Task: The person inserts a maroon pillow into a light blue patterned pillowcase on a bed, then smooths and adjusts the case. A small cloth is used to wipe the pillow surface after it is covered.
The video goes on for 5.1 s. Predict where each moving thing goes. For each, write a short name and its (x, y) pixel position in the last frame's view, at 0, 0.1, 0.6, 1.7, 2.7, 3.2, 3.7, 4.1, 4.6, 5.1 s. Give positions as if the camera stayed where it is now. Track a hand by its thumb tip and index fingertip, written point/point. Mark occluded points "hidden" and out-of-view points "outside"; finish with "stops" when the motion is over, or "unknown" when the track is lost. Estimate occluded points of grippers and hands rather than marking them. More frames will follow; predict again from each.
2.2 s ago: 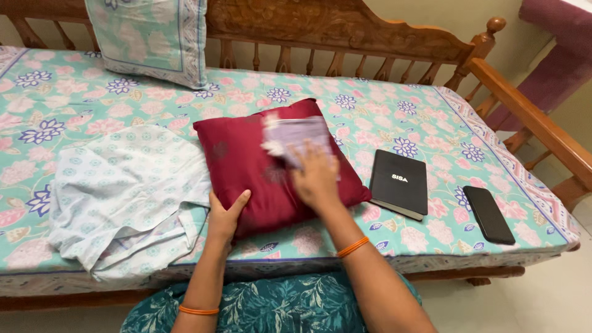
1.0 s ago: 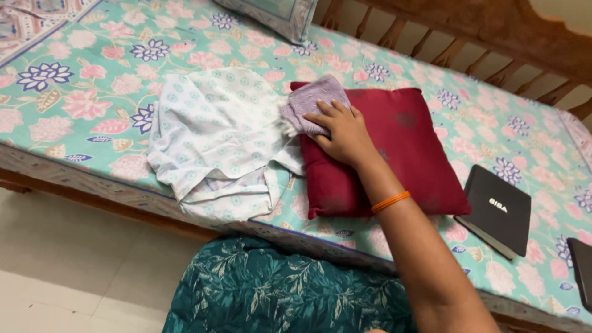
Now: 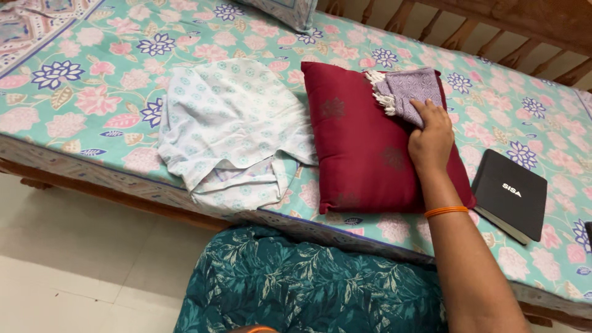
maroon pillow: (384, 141) (384, 141) (384, 141) (394, 141) (409, 47) (414, 194) (389, 218) (358, 210) (372, 216) (373, 226)
purple cloth with white fringe: (407, 93) (410, 94) (354, 115) (534, 131) (536, 166) stops
left hand: outside outside (392, 288)/(396, 283) (350, 193)/(371, 145) (339, 153)/(305, 112) (310, 144)/(325, 115) (309, 139)/(300, 106) (412, 174)/(421, 111) (393, 141)/(392, 107) (377, 152)/(368, 125)
right hand: (425, 130)/(416, 101) (426, 131)/(416, 101) (379, 147)/(367, 123) (511, 152)/(528, 160) (512, 114)/(504, 105) (454, 179)/(459, 170) outside (383, 133)/(391, 123) (389, 138)/(397, 126) (430, 136)/(466, 102)

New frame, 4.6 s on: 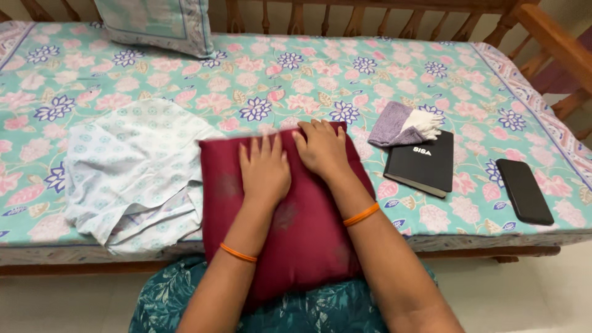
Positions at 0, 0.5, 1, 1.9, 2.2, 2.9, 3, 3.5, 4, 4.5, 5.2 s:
left hand: (284, 139)/(273, 109) (279, 153)/(265, 130) (274, 162)/(265, 140) (258, 159)/(215, 113) (269, 126)/(265, 89) (268, 149)/(268, 137) (269, 150)/(269, 138) (272, 153)/(274, 142) (220, 143)/(224, 126) (186, 144)/(198, 129) (343, 112)/(344, 103)
right hand: (294, 135)/(302, 122) (304, 127)/(321, 89) (283, 137)/(298, 110) (287, 144)/(294, 129) (288, 145)/(294, 129) (313, 118)/(332, 82) (295, 134)/(309, 107) (288, 145)/(295, 126) (385, 92)/(345, 55) (326, 111)/(324, 100) (353, 121)/(353, 119)

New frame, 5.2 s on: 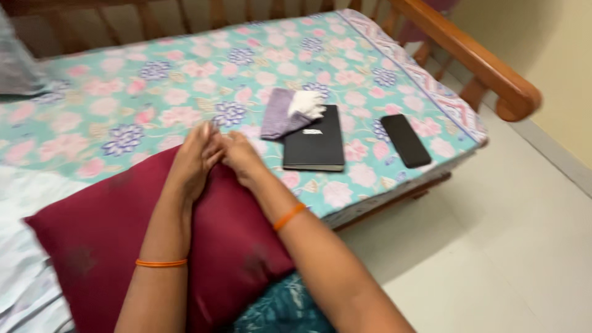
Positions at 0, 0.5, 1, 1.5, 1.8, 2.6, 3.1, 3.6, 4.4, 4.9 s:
maroon pillow: (162, 245) (162, 245) (158, 267) (168, 255) (146, 264) (172, 258) (198, 241) (232, 225) (235, 229) (188, 247)
light blue patterned pillowcase: (23, 250) (23, 250) (23, 250) (23, 250) (23, 250) (23, 250) (23, 250) (23, 250) outside (6, 223)
left hand: (198, 126)/(204, 113) (168, 144)/(185, 123) (137, 189)/(107, 155) (157, 198)/(146, 172) (149, 202)/(137, 172) (141, 210)/(107, 185) (49, 249)/(14, 230) (65, 255)/(90, 238) (81, 216)/(73, 200) (88, 147)/(95, 133)
right hand: (226, 127)/(232, 122) (185, 130)/(182, 106) (155, 178)/(154, 145) (162, 181)/(164, 154) (148, 193)/(149, 156) (175, 188)/(184, 152) (227, 158)/(258, 158) (186, 94)/(229, 98) (201, 132)/(222, 137) (158, 161)/(158, 144)

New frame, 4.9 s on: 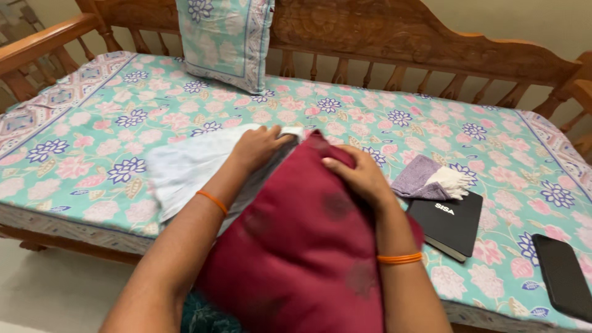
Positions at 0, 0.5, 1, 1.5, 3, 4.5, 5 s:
maroon pillow: (305, 240) (291, 256) (288, 261) (290, 259) (291, 243) (294, 247) (283, 252)
light blue patterned pillowcase: (204, 166) (246, 152) (244, 155) (246, 155) (226, 164) (245, 175) (208, 181)
left hand: (278, 140)/(286, 133) (267, 164)/(276, 147) (266, 172)/(269, 166) (260, 175)/(273, 158) (209, 211)/(213, 191) (206, 227)/(204, 214) (280, 155)/(287, 146)
right hand: (325, 167)/(326, 156) (293, 177)/(292, 176) (293, 178)/(293, 175) (299, 175)/(306, 171) (221, 246)/(208, 207) (349, 166)/(335, 170) (313, 175)/(302, 160)

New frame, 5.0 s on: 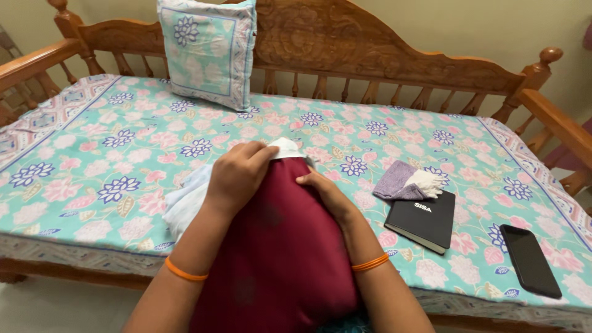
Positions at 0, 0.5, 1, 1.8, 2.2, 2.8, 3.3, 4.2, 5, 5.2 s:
maroon pillow: (276, 250) (278, 257) (253, 263) (237, 270) (263, 263) (254, 244) (338, 221) (363, 230) (328, 235) (333, 236)
light blue patterned pillowcase: (199, 190) (224, 188) (218, 192) (225, 196) (232, 192) (223, 183) (251, 139) (330, 170) (312, 169) (316, 173)
left hand: (267, 159)/(273, 150) (311, 178)/(313, 177) (288, 189)/(289, 177) (260, 219)/(266, 213) (191, 228)/(171, 216) (151, 238)/(149, 221) (363, 219)/(370, 175) (343, 252)/(345, 216) (283, 206)/(266, 178) (281, 213)/(275, 195)
right hand: (298, 176)/(286, 164) (286, 190)/(281, 177) (296, 190)/(303, 190) (309, 190)/(314, 194) (302, 186)/(312, 210) (299, 177)/(294, 176) (351, 185)/(334, 175) (451, 146)/(495, 115) (370, 166)/(380, 174) (377, 171)/(406, 168)

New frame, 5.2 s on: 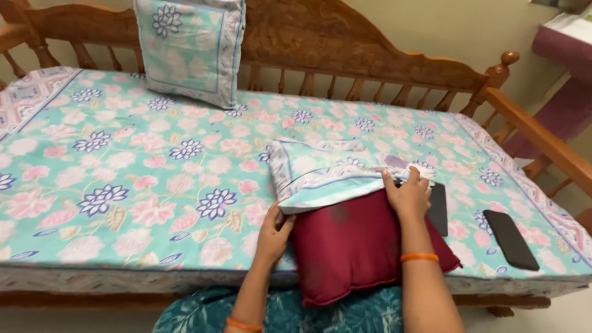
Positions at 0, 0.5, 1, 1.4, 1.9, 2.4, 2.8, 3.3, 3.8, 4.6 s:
maroon pillow: (361, 236) (314, 236) (317, 231) (319, 245) (349, 243) (349, 243) (349, 243) (349, 243) (349, 243) (324, 243)
light blue patterned pillowcase: (328, 174) (298, 165) (297, 174) (301, 177) (316, 180) (316, 180) (316, 180) (316, 180) (316, 180) (298, 178)
left hand: (292, 215)/(284, 196) (244, 211)/(241, 202) (240, 212)/(239, 207) (231, 219)/(233, 215) (142, 224)/(171, 181) (304, 226)/(295, 201) (303, 227)/(293, 199) (222, 213)/(236, 178) (271, 218)/(252, 181) (285, 226)/(274, 198)
right hand: (384, 171)/(410, 168) (362, 168)/(384, 161) (365, 178)/(363, 169) (376, 173)/(369, 187) (441, 176)/(415, 158) (276, 214)/(270, 194) (279, 217)/(278, 196) (357, 175)/(371, 158) (300, 204)/(310, 173) (316, 195)/(328, 176)

